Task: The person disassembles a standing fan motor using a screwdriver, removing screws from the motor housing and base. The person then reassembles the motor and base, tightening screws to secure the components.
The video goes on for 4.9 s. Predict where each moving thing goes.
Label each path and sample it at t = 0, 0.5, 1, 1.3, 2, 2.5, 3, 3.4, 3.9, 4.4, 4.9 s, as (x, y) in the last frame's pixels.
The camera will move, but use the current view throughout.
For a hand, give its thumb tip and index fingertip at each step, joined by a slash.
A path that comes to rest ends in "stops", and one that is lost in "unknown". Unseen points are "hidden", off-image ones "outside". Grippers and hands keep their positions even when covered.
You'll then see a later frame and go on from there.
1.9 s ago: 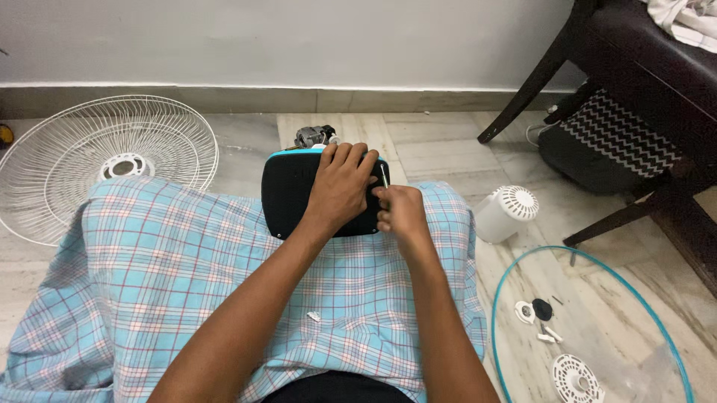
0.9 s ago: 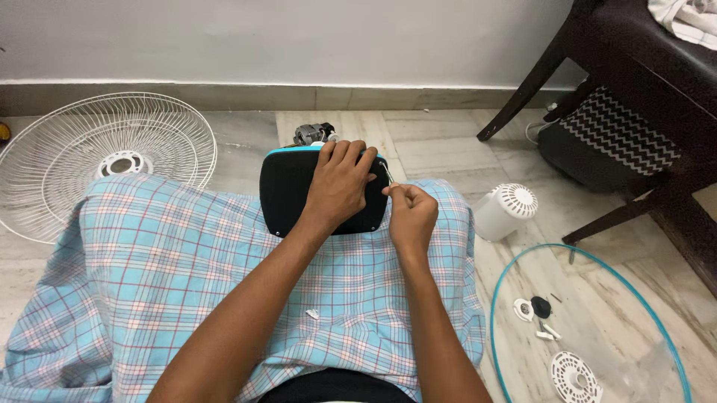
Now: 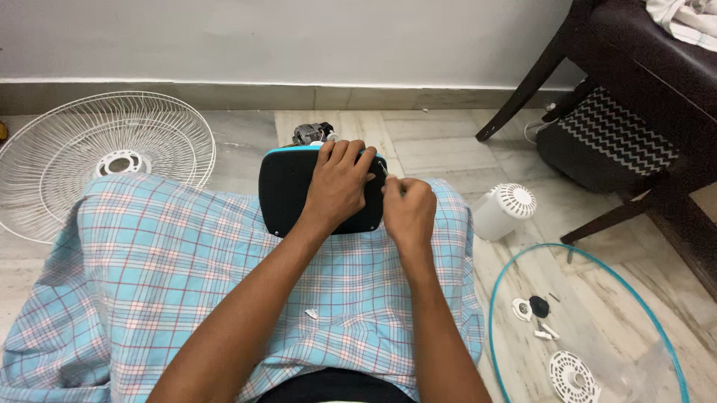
right hand: (390, 176)/(386, 192) (390, 180)/(392, 184) (390, 178)/(388, 207) (393, 177)/(396, 186) (394, 170)/(393, 199) (390, 182)/(392, 193) (391, 170)/(390, 200) (381, 176)/(391, 190) stops

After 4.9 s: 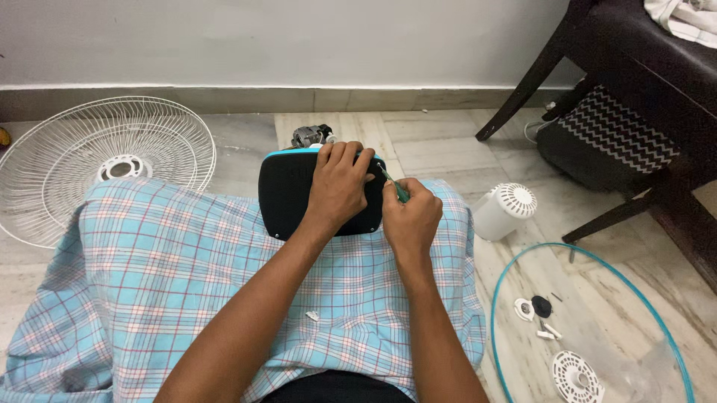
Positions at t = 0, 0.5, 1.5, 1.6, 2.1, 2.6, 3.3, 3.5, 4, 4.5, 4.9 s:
right hand: (389, 182)/(393, 188) (390, 170)/(394, 198) (386, 177)/(393, 194) (386, 185)/(392, 190) (393, 170)/(396, 201) (382, 183)/(387, 188) (387, 187)/(386, 190) (388, 187)/(386, 190) (388, 184)/(387, 187) (390, 177)/(383, 198) (383, 181)/(384, 192)

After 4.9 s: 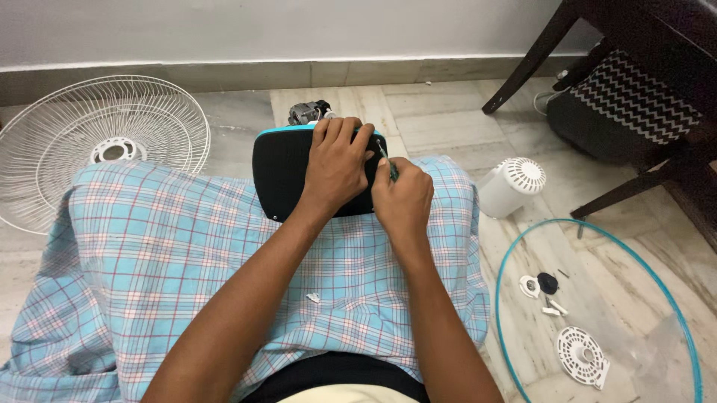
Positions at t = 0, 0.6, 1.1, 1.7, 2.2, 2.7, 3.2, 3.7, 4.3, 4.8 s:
right hand: (383, 160)/(384, 172) (383, 160)/(384, 166) (387, 162)/(385, 165) (391, 162)/(380, 181) (384, 162)/(372, 161) (376, 165)/(371, 178) (385, 161)/(383, 164) (382, 162)/(375, 170) (386, 156)/(376, 143) (373, 164)/(374, 169)

